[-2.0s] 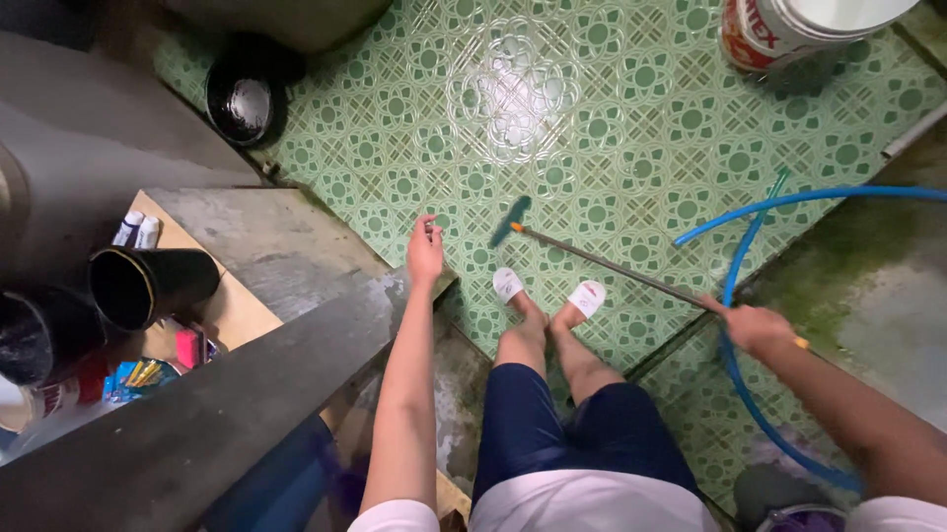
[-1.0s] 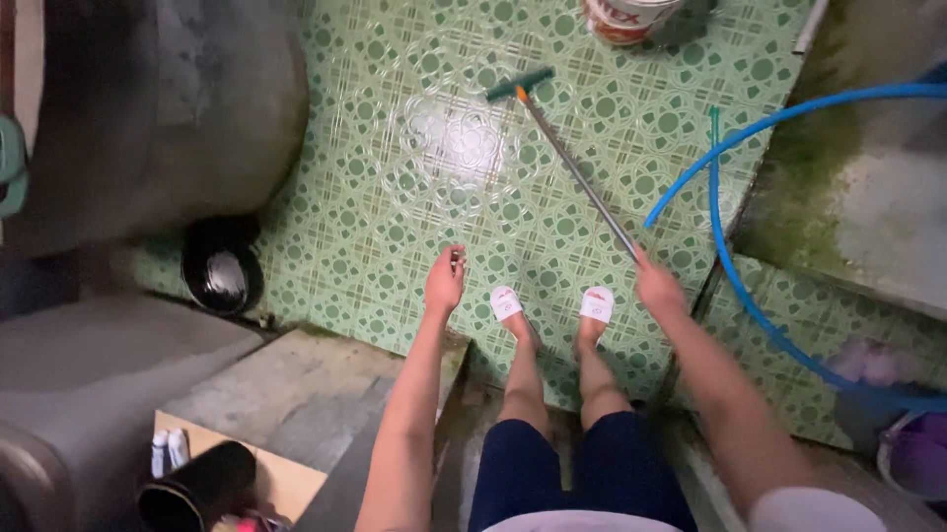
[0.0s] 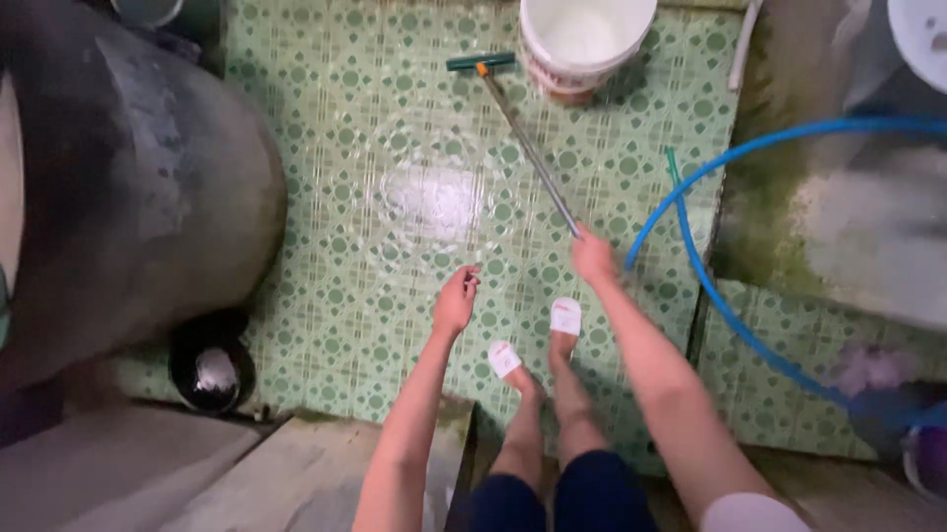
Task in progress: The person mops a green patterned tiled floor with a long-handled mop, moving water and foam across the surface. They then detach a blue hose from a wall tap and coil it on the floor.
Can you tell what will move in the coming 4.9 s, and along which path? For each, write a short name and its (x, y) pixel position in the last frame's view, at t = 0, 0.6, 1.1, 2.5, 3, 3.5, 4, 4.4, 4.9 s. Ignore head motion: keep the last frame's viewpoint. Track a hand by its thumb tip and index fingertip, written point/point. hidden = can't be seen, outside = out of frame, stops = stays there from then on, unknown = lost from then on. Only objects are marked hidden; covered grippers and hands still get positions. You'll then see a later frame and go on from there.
long-handled mop with green head and orange grip: (533, 157) (566, 203) (624, 306) (632, 272) (667, 150) (621, 329) (539, 248) (549, 378) (553, 351)
left hand: (473, 279)/(477, 268) (472, 247)/(473, 238) (482, 247)/(485, 239) (509, 235)/(514, 228) (504, 229)/(510, 222) (469, 205)/(476, 198) (423, 223)/(433, 219) (432, 234)/(441, 229) (447, 248)/(456, 243)
right hand: (579, 240)/(578, 228) (612, 293)/(609, 270) (674, 418)/(676, 392) (632, 372)/(641, 352) (643, 232)/(657, 214) (619, 434)/(629, 416) (538, 347)/(546, 325) (555, 485)/(564, 458) (554, 453)/(563, 439)

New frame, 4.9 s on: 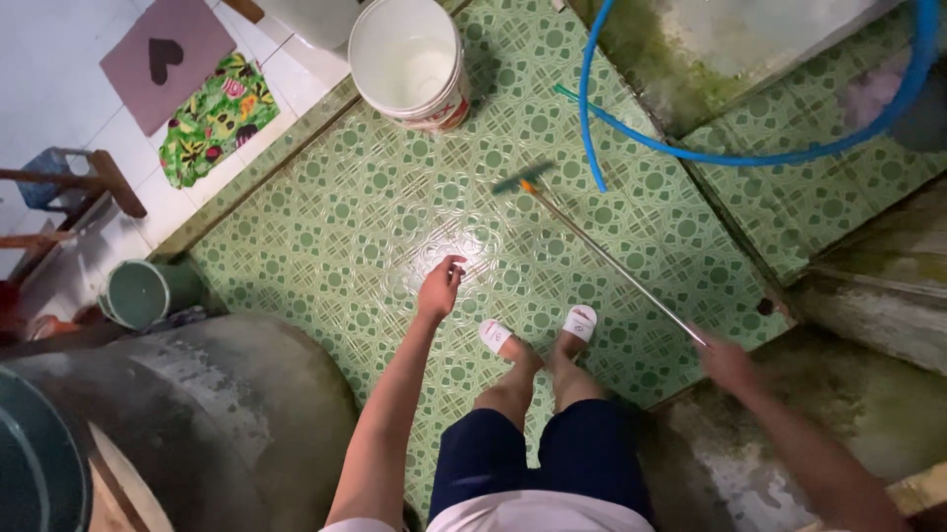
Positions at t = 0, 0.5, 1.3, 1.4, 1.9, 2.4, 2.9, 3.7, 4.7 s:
long-handled mop with green head and orange grip: (617, 267) (631, 238) (710, 220) (711, 200) (702, 118) (692, 102) (715, 103) (692, 93) (601, 89)
blue hose: (784, 158) (784, 158) (784, 158) (784, 158) outside outside outside outside (769, 149)
left hand: (458, 267)/(462, 259) (482, 256)/(487, 246) (606, 177)/(604, 170) (670, 123)/(671, 109) outside outside outside outside (534, 168)/(538, 126)
right hand: (695, 340)/(693, 324) (701, 320)/(691, 293) (781, 299)/(786, 296) (779, 274)/(784, 283) (772, 123)/(768, 129) (757, 98)/(756, 100) (777, 104)/(776, 106) (770, 77)/(770, 79) (645, 149)/(641, 137)

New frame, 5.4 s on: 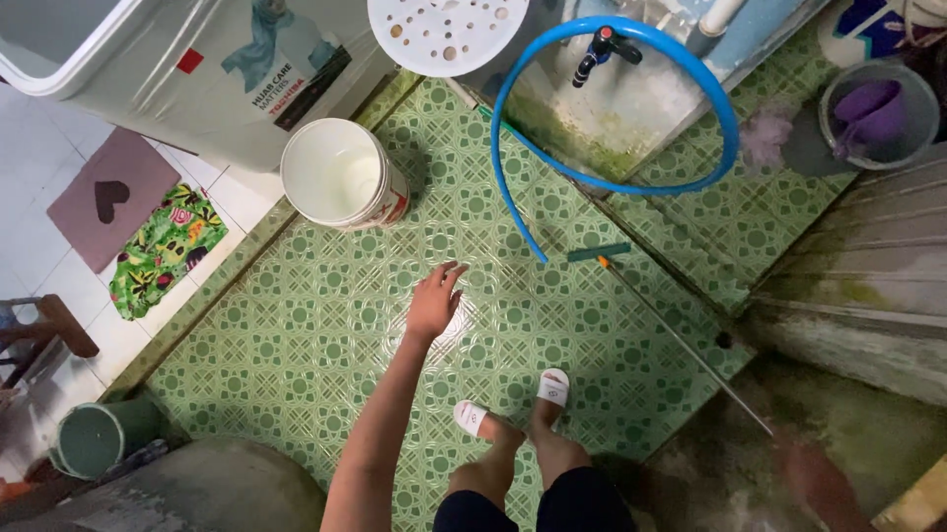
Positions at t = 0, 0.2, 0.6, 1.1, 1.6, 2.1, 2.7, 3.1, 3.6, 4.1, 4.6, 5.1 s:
long-handled mop with green head and orange grip: (690, 349) (651, 315) (573, 268) (628, 363) (403, 349) (384, 360) (424, 329) (414, 314) (348, 340) (364, 362) (506, 412) (403, 372)
left hand: (459, 295)/(464, 266) (466, 295)/(471, 268) (454, 318)/(461, 291) (422, 353)/(430, 329) (328, 438)/(335, 418) (315, 459)/(324, 445) (364, 415)/(373, 402) (375, 394)/(382, 381) (304, 412)/(299, 410) (266, 415)/(277, 435) (430, 413)/(429, 431) (326, 386)/(336, 394)
right hand: (772, 452)/(767, 427) (736, 408)/(726, 382) (638, 336)/(631, 325) (706, 435)/(697, 409) (422, 385)/(430, 395) (403, 395)/(410, 402) (430, 364)/(438, 372) (409, 343)/(419, 335) (334, 389)/(330, 377) (323, 410)/(324, 409) (459, 420)/(460, 418) (362, 390)/(359, 388)

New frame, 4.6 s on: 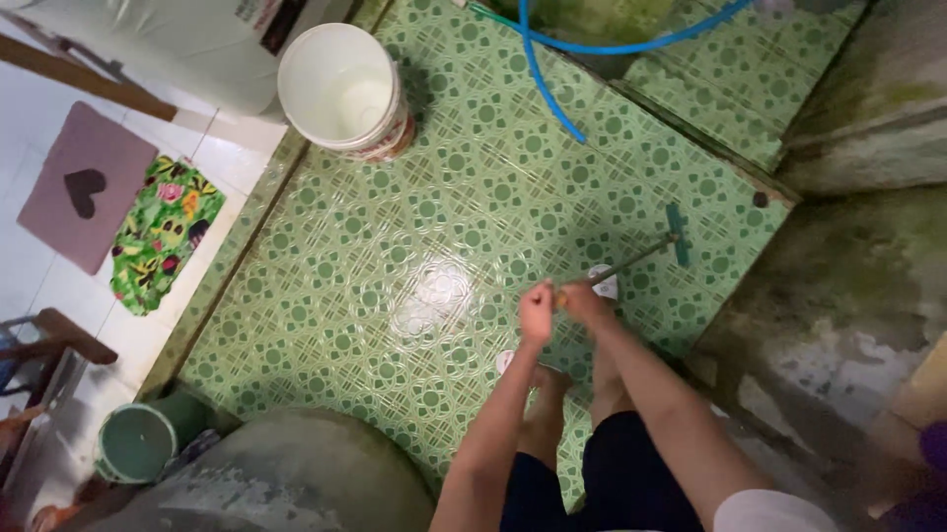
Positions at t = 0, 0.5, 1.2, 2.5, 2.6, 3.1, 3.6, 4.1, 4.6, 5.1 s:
long-handled mop with green head and orange grip: (614, 270) (516, 241) (677, 213) (608, 170) (599, 175) (587, 156) (697, 62) outside outside outside
left hand: (545, 282)/(546, 301) (447, 264)/(457, 272) (612, 226)/(617, 234) (553, 203)/(550, 171) (563, 193)/(560, 155) (609, 86)/(608, 47) outside outside outside outside
right hand: (558, 297)/(557, 296) (472, 273)/(468, 273) (608, 238)/(601, 234) (570, 159)/(580, 146) (556, 164)/(573, 147) (579, 107)/(590, 111) outside/(693, 21) outside outside outside

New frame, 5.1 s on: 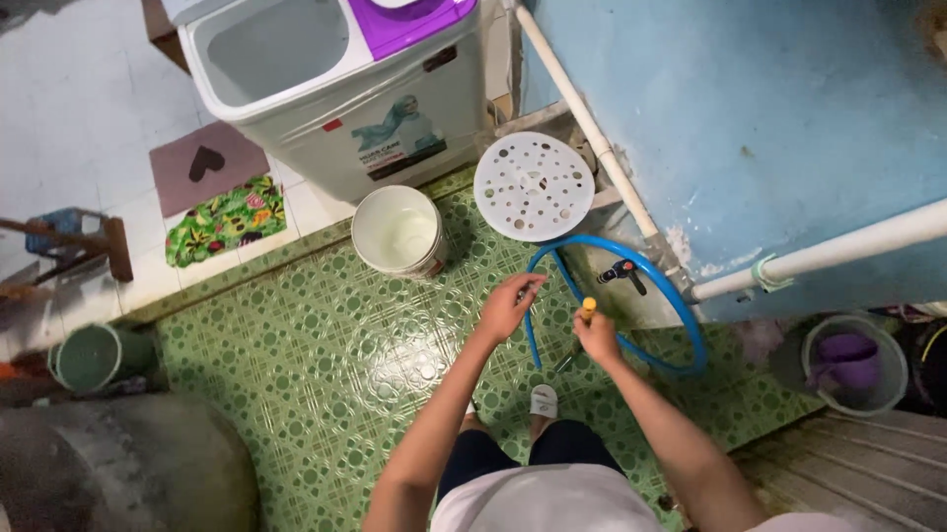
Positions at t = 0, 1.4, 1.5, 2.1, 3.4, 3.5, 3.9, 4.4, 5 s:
long-handled mop with green head and orange grip: (577, 340) (550, 317) (548, 320) (546, 308) (586, 276) stops
blue hose: (632, 256) (607, 255) (602, 252) (610, 241) (643, 255) stops
dark wall tap with lever handle: (623, 272) (623, 272) (623, 272) (623, 272) (623, 272) (623, 272) (649, 283) (663, 281) (662, 289)
left hand: (536, 288)/(543, 275) (551, 262)/(562, 237) (545, 265)/(558, 239) (541, 249)/(537, 236) (554, 265)/(548, 228) (559, 274)/(550, 237) (605, 273)/(616, 276) (629, 264)/(631, 279) (630, 265)/(638, 284)
right hand: (576, 310)/(578, 317) (565, 304)/(570, 299) (564, 305)/(569, 300) (558, 280)/(558, 284) (628, 287)/(648, 288) (639, 279)/(659, 286) (655, 287)/(664, 311) (663, 295)/(669, 311) (668, 302)/(652, 310)

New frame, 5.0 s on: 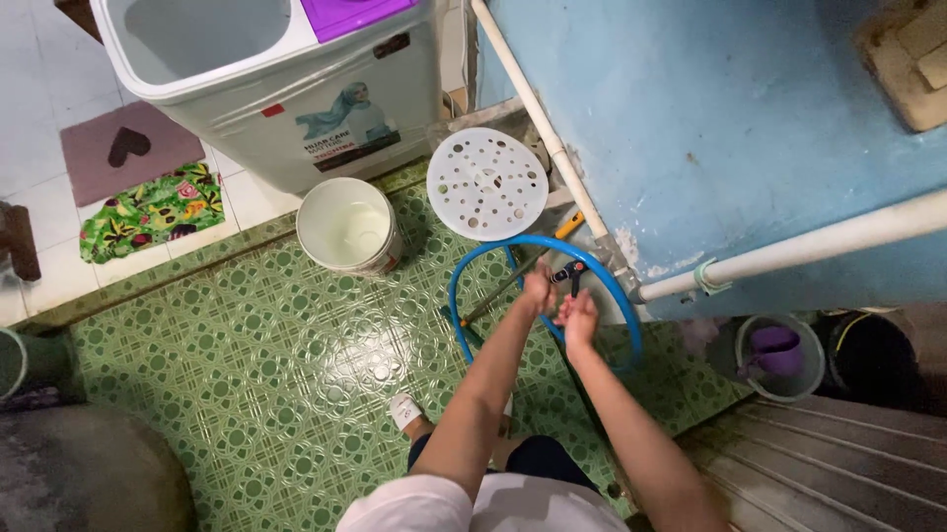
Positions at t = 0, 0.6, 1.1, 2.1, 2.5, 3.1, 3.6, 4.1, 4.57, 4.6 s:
blue hose: (568, 248) (568, 248) (568, 248) (576, 230) (558, 250) (512, 262) (407, 314) (320, 333) (273, 390) (272, 392)
dark wall tap with lever handle: (571, 272) (571, 272) (570, 267) (534, 267) stops
left hand: (543, 253)/(549, 271) (529, 275)/(538, 271) (545, 267)/(552, 265) (492, 296)/(503, 291) (444, 327)/(453, 322) (356, 366)/(362, 355) (278, 447)/(254, 420) (92, 517)/(82, 509) outside outside
right hand: (576, 287)/(563, 296) (537, 277)/(541, 281) (564, 276)/(578, 273) (606, 289)/(620, 283) (583, 307)/(592, 298) (510, 349)/(523, 339) (325, 443)/(327, 427) (366, 424)/(374, 408) (305, 430)/(315, 420) (293, 440)/(302, 429)

